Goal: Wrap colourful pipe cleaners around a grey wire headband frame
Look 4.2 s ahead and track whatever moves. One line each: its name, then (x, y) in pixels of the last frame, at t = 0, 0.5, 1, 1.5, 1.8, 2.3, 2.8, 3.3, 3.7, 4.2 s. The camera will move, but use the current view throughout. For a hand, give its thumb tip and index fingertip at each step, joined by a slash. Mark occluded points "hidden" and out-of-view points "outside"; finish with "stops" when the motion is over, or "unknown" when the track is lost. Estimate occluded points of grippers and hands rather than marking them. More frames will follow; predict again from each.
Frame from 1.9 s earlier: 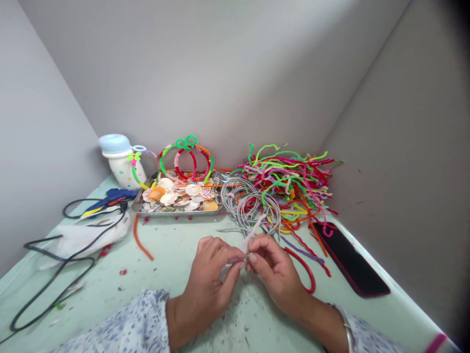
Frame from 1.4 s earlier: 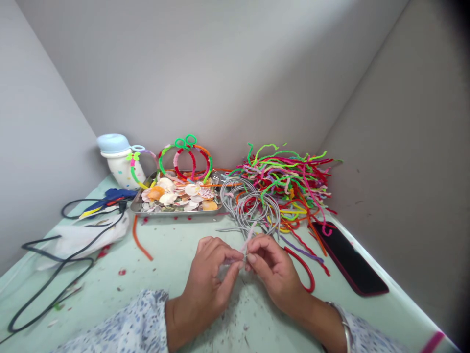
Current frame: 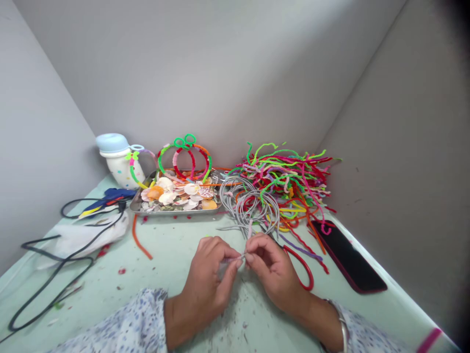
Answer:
grey wire headband frame: (240, 257) (238, 256) (240, 251) (238, 248) (235, 247) (238, 247) (241, 250) stops
pale pink pipe cleaner: (248, 238) (247, 236) (249, 238) (246, 240) (240, 253) (253, 278) (250, 269) (259, 294) (259, 285) (256, 285)
left hand: (237, 262)/(238, 264) (237, 258)/(238, 263) (229, 252)/(232, 262) (231, 252)/(238, 257) (229, 250)/(234, 255) (230, 250)/(235, 259) (234, 255)/(238, 263) (234, 254)/(237, 266) (235, 260)/(238, 265) (232, 254)/(236, 258)
right hand: (249, 254)/(249, 255) (247, 254)/(246, 253) (255, 243)/(255, 242) (244, 251)/(243, 247) (245, 262)/(242, 262) (255, 240)/(252, 229) (253, 241)/(250, 237) (252, 242)/(249, 239) stops

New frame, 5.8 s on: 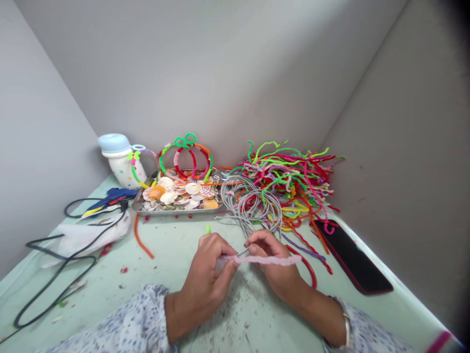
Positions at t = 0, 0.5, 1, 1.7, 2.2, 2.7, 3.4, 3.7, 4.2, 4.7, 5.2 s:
pale pink pipe cleaner: (264, 260) (250, 236) (257, 244) (247, 229) (242, 223) (241, 221) (242, 227) (242, 232) stops
left hand: (236, 257)/(236, 262) (235, 258)/(233, 265) (236, 257)/(237, 260) (236, 254)/(235, 264) (235, 251)/(233, 264) (236, 249)/(233, 262) (236, 250)/(231, 267) (230, 249)/(235, 251) (237, 257)/(242, 257) stops

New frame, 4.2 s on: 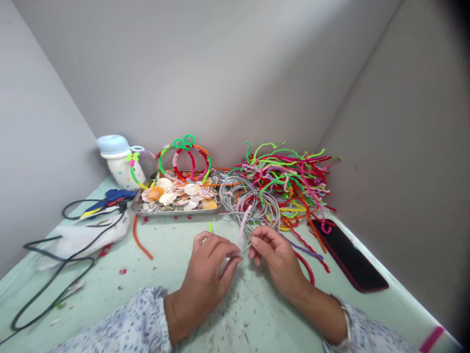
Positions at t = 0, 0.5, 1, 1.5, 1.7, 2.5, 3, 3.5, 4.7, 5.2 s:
pale pink pipe cleaner: (242, 230) (241, 230) (244, 231) (244, 233) (244, 234) (245, 258) (246, 261) (249, 269) (257, 279) (253, 272)

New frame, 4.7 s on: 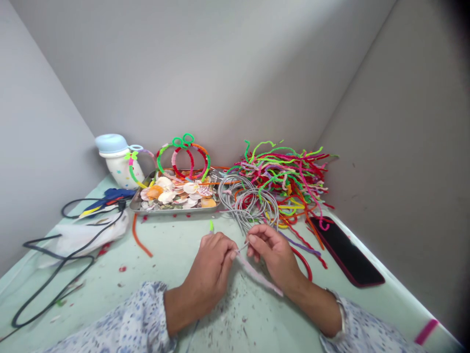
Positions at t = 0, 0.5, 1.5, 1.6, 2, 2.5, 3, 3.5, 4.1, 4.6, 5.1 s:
pale pink pipe cleaner: (256, 275) (252, 268) (253, 272) (253, 273) (258, 271) (254, 270) (260, 274) (263, 272) (260, 256) (252, 243) (252, 244)
left hand: (235, 251)/(238, 260) (230, 246)/(234, 253) (229, 247)/(233, 255) (229, 247)/(233, 256) (234, 255)/(239, 258) (229, 250)/(232, 250) (232, 249)/(233, 253) (232, 252)/(234, 255) stops
right hand: (249, 235)/(249, 235) (248, 238)/(249, 243) (244, 243)/(243, 254) (246, 239)/(244, 247) (250, 232)/(251, 243) (249, 233)/(249, 242) (248, 234)/(250, 242) (248, 237)/(251, 243) stops

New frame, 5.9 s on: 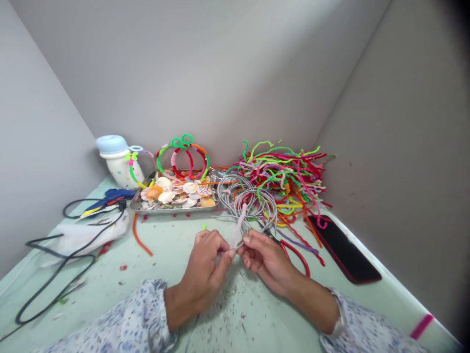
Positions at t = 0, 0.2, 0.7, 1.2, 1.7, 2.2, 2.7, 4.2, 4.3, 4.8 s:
pale pink pipe cleaner: (239, 227) (241, 229) (244, 225) (248, 228) (242, 229) (237, 235) (233, 231) (239, 253) (239, 254) (240, 250)
left hand: (231, 250)/(228, 260) (232, 249)/(230, 259) (229, 247)/(229, 254) (234, 252)/(234, 257) (234, 255)/(235, 262) (234, 258)/(236, 265) (231, 249)/(232, 256) (232, 254)/(236, 260) stops
right hand: (243, 238)/(247, 246) (243, 237)/(246, 245) (248, 235)/(249, 239) (240, 246)/(238, 249) (239, 244)/(240, 252) (239, 247)/(242, 253) (241, 243)/(242, 236) (239, 250)/(235, 252) stops

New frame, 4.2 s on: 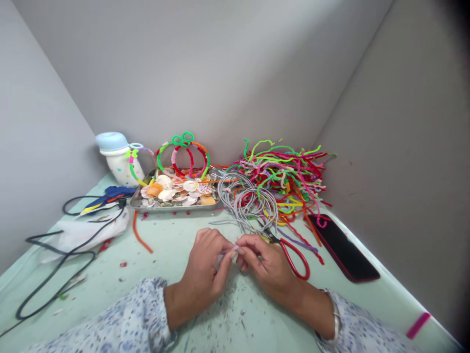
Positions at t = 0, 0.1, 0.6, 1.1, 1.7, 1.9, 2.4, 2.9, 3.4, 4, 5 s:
grey wire headband frame: (235, 249) (235, 249) (235, 249) (237, 251) (234, 236) (236, 236) (236, 242) (237, 241) (238, 244) stops
pale pink pipe cleaner: (239, 251) (239, 251) (241, 247) (238, 252) (237, 244) (238, 245) (237, 250) (243, 259) (248, 267) (248, 262) (255, 266)
left hand: (232, 251)/(236, 257) (232, 252)/(236, 258) (232, 253)/(237, 257) (231, 255)/(236, 259) (225, 241)/(228, 244) (227, 243)/(233, 240) (230, 245)/(233, 248) (231, 245)/(235, 250) (233, 248)/(236, 256) (231, 246)/(236, 252) (233, 250)/(238, 253)
right hand: (239, 248)/(236, 249) (239, 247)/(236, 252) (240, 250)/(237, 249) (240, 249)/(240, 256) (251, 241)/(246, 240) (247, 241)/(239, 242) (239, 250)/(233, 253) (246, 232)/(245, 246) (245, 232)/(247, 246) (248, 229)/(248, 245) (239, 237)/(247, 256)

